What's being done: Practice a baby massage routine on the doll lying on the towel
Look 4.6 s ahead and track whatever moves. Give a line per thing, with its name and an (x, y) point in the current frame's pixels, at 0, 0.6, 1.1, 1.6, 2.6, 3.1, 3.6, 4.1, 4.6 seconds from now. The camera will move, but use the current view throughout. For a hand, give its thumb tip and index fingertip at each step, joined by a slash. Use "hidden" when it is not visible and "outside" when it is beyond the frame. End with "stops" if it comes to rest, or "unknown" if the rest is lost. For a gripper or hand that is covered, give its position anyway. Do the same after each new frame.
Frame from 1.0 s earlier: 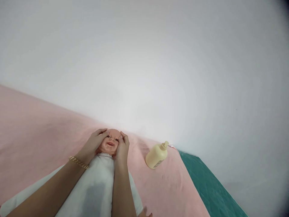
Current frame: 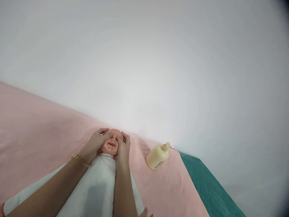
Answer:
right hand: (119, 135)/(121, 133) (122, 135)/(121, 132) (121, 146)/(126, 140) (111, 151)/(123, 139) (116, 147)/(124, 138) (113, 149)/(124, 138) (119, 146)/(124, 139) (113, 149)/(123, 140) (115, 148)/(124, 141)

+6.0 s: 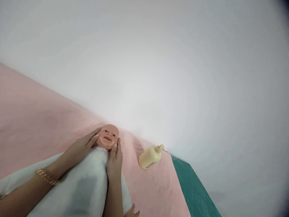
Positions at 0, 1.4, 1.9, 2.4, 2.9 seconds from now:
left hand: (98, 135)/(101, 129) (101, 135)/(102, 128) (103, 139)/(101, 127) (99, 135)/(99, 128) (104, 141)/(101, 127)
right hand: (116, 143)/(119, 138) (114, 142)/(119, 137) (109, 144)/(120, 138) (118, 142)/(120, 138) (108, 144)/(120, 138)

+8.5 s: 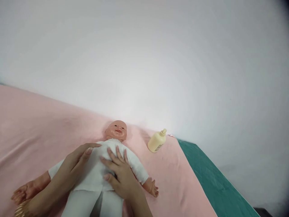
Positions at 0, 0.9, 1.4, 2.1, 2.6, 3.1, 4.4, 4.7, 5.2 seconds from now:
left hand: (90, 149)/(97, 146) (110, 186)/(120, 169) (103, 161)/(109, 147) (101, 164)/(107, 148) (101, 164)/(108, 148) (109, 177)/(116, 172) (104, 176)/(103, 147) (104, 175)/(103, 147) (105, 178)/(105, 146)
right hand: (101, 175)/(100, 157) (124, 156)/(124, 147) (124, 157)/(125, 147) (105, 171)/(106, 152) (114, 160)/(120, 148) (122, 158)/(122, 148) (103, 180)/(95, 174) (99, 184)/(94, 171) (114, 161)/(118, 147)

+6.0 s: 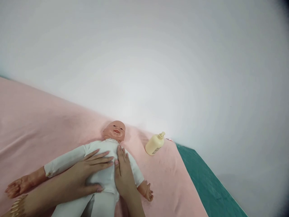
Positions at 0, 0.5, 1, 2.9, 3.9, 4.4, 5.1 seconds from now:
left hand: (100, 186)/(113, 163) (100, 183)/(99, 146) (102, 182)/(97, 146) (59, 138)/(54, 137) (92, 175)/(103, 174) (91, 174)/(98, 170) unknown
right hand: (115, 159)/(118, 147) (115, 159)/(117, 147) (95, 180)/(87, 173) (150, 182)/(148, 173) (102, 184)/(105, 163) (110, 179)/(112, 164) (150, 157)/(145, 160)

